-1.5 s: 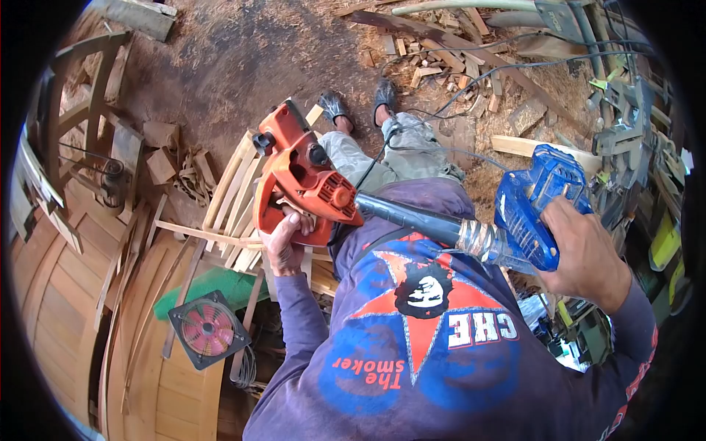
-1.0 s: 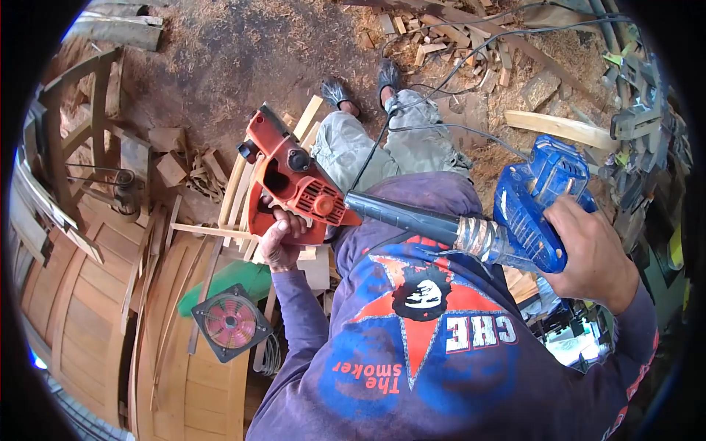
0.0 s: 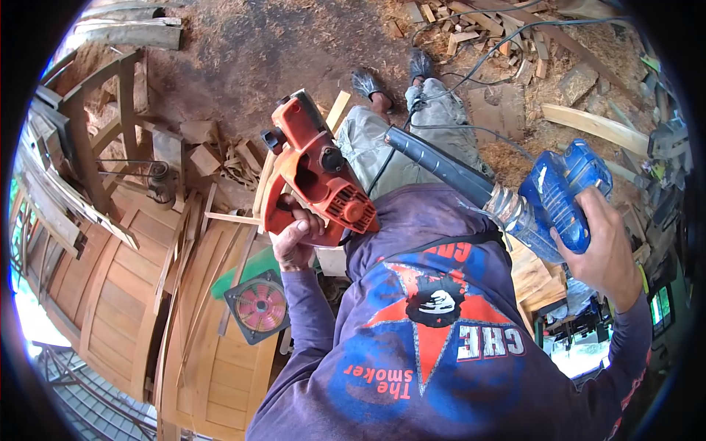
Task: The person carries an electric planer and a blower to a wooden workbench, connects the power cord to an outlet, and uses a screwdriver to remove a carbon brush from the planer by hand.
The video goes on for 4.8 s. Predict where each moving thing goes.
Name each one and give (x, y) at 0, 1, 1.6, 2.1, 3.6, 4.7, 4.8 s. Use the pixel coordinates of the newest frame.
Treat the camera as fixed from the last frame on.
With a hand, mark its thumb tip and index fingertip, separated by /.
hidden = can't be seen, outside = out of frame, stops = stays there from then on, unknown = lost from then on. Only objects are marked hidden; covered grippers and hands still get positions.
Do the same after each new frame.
orange electric planer: (317, 174) (308, 153) (317, 142) (310, 148) stops
blue electric blower: (538, 206) (530, 224) (530, 228) (525, 226) (532, 220) stops
black planer power cord: (383, 169) (384, 167) (385, 160) (382, 158) (384, 150) stops
gray blower power cord: (480, 129) (495, 150) (488, 146) (482, 142) (479, 133) stops
left hand: (302, 225)/(290, 204) (278, 178)/(280, 155) (285, 170)/(284, 151) (283, 199)/(275, 176) (287, 209)/(278, 179) stops
right hand: (565, 232)/(576, 207) (552, 240)/(566, 224) (549, 246)/(566, 232) (545, 245)/(564, 231) (554, 239)/(573, 223) unknown

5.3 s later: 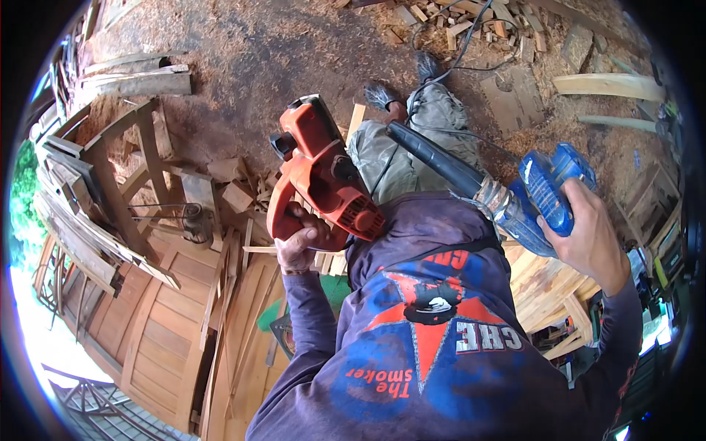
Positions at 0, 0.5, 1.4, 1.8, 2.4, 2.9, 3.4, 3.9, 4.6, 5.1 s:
orange electric planer: (323, 174) (323, 175) (307, 163) (308, 152) (316, 143) (325, 133) (328, 130) (328, 123) (311, 125) (305, 137)
blue electric blower: (526, 202) (526, 202) (533, 202) (536, 210) (530, 211) (529, 213) (531, 219) (535, 219) (527, 214) (527, 210)
black planer power cord: (386, 169) (386, 166) (388, 162) (384, 154) (333, 218) (329, 216) (325, 205) (325, 205) (386, 133) (379, 141)
gray blower power cord: (469, 133) (471, 132) (482, 131) (482, 131) hidden hidden hidden hidden (480, 120) (474, 117)
left hand: (311, 232)/(298, 205) (313, 236)/(297, 210) (283, 191)/(279, 177) (275, 168)/(279, 154) (289, 160)/(284, 151) (291, 151)/(291, 135) (294, 132)/(295, 126) (290, 134)/(296, 120) (277, 168)/(273, 147) (281, 198)/(270, 173)
right hand: (550, 219)/(563, 198) (550, 218)/(562, 194) (555, 220)/(568, 194) (553, 229)/(567, 209) (550, 235)/(567, 213) (550, 232)/(566, 212) (550, 238)/(567, 221) (551, 237)/(569, 220) (549, 231)/(568, 212) (551, 225)/(569, 205)

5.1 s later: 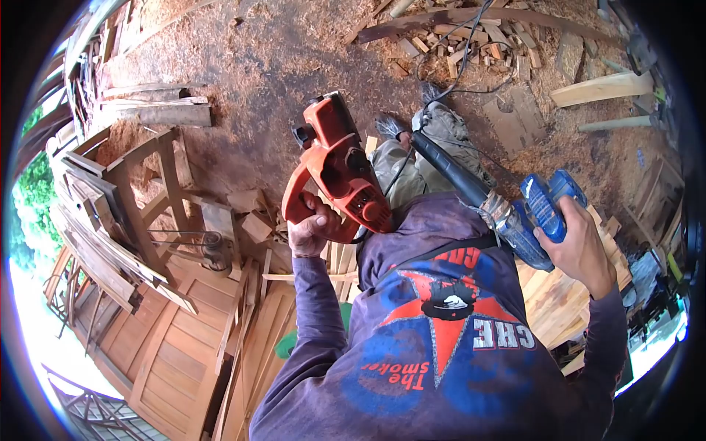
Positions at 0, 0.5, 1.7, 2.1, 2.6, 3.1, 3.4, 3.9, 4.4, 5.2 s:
orange electric planer: (339, 171) (329, 162) (331, 118) (292, 101) (292, 105) (229, 138) (165, 153) (76, 167) hidden hidden
blue electric blower: (522, 220) (541, 186) (583, 243) (610, 332) hidden hidden hidden hidden hidden hidden
black planer power cord: (399, 173) (413, 150) (446, 150) (407, 148) (445, 145) (350, 142) (251, 99) (144, 87) (72, 94) hidden
gray blower power cord: (474, 149) (469, 83) (534, 225) (550, 284) (587, 283) hidden hidden hidden hidden hidden
left hand: (320, 221)/(309, 201) (307, 186)/(308, 182) (320, 119)/(316, 111) (274, 105)/(270, 94) (267, 112)/(261, 106) (207, 158)/(200, 145) (147, 175)/(144, 167) (68, 168)/(70, 165) (42, 121)/(44, 117) unknown
right hand: (544, 230)/(557, 211) (563, 195)/(573, 189) (587, 239)/(597, 235) (627, 346)/(619, 349) unknown

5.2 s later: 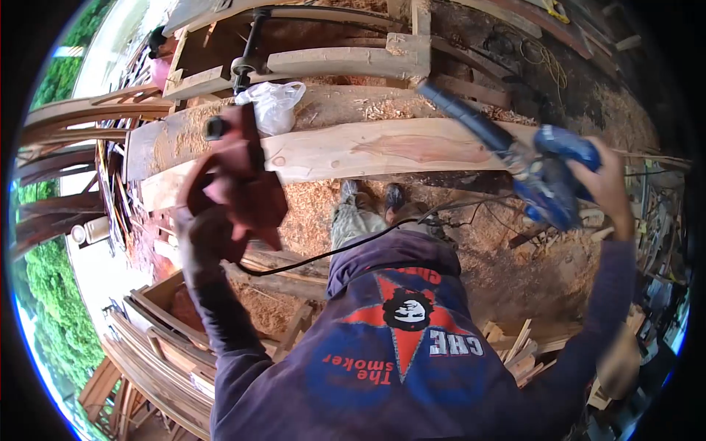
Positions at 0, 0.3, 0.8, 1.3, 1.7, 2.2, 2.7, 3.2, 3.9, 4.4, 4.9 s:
orange electric planer: (240, 182) (318, 149) (328, 139) stops
blue electric blower: (541, 174) (469, 122) (480, 118) (437, 95) (442, 94) stops
black planer power cord: (331, 252) (339, 201) (336, 179) (379, 169) (383, 175) (357, 196) (396, 221) (416, 199) (375, 196) (365, 193) (367, 191)
gray blower power cord: (469, 202) (450, 154) (453, 153) (465, 126) (489, 121) (466, 158) (502, 129) (589, 173) (478, 162) (511, 161) (493, 153)
left hand: (219, 215)/(215, 170) (300, 161)/(307, 148) (310, 144)/(318, 135) (334, 137)/(332, 130) (341, 136)/(331, 125) (414, 204)/(414, 189) (383, 219)/(395, 214) (368, 188)/(374, 188) (358, 198)/(363, 194) (439, 207)/(442, 201) (428, 231)/(427, 226)
right hand: (576, 163)/(576, 143) (485, 104)/(486, 96) (490, 94)/(487, 83) (439, 62)/(444, 55) (523, 73)/(522, 73) (423, 186)/(428, 190) (479, 233)/(476, 230) (637, 245)/(641, 234) (446, 233)/(451, 231) (512, 113)/(543, 98) (482, 79)/(489, 99)

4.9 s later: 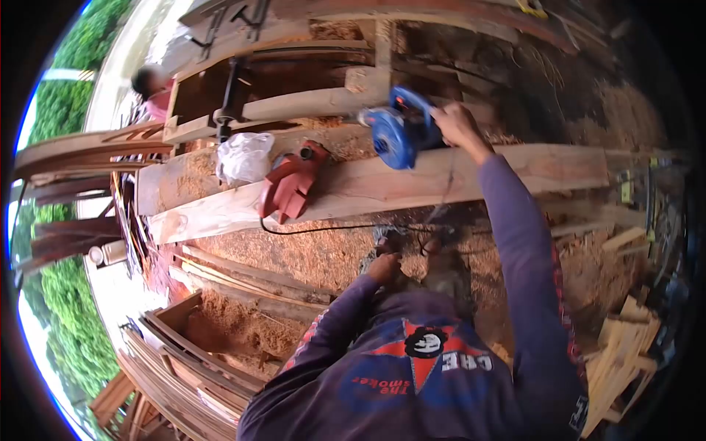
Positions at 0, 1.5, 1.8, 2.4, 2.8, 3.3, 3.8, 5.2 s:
blue electric blower: (399, 130) (476, 380) (454, 335) (390, 148) (358, 139) stops
black planer power cord: (347, 227) (479, 246) (452, 246) (375, 244) (308, 241) (339, 240) (540, 201) hidden
gray blower power cord: (449, 187) (467, 302) (442, 281) (387, 236) (351, 207) stops
left hand: (400, 267)/(399, 261) (442, 257)/(457, 256) (495, 284)/(514, 280) (444, 231)/(444, 226) (407, 201)/(398, 192) (407, 255)/(403, 245) (493, 223)/(495, 218) unknown
right hand: (430, 108)/(442, 128) (470, 402)/(481, 397) (447, 357)/(460, 349) (380, 149)/(378, 154) (336, 149)/(342, 146) (426, 259)/(428, 254) (539, 247)/(540, 246) unknown

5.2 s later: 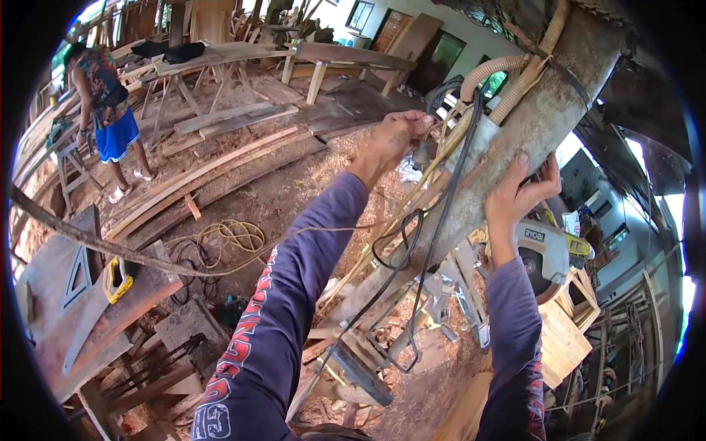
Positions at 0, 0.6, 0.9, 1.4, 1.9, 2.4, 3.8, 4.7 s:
black planer power cord: (410, 251) (378, 292) outside hidden hidden hidden hidden hidden
left hand: (431, 120)/(438, 122) (354, 141)/(363, 138) (235, 403)/(235, 398) unknown
right hand: (521, 157)/(551, 156) (521, 158)/(550, 159) (369, 298)/(392, 285) outside unknown

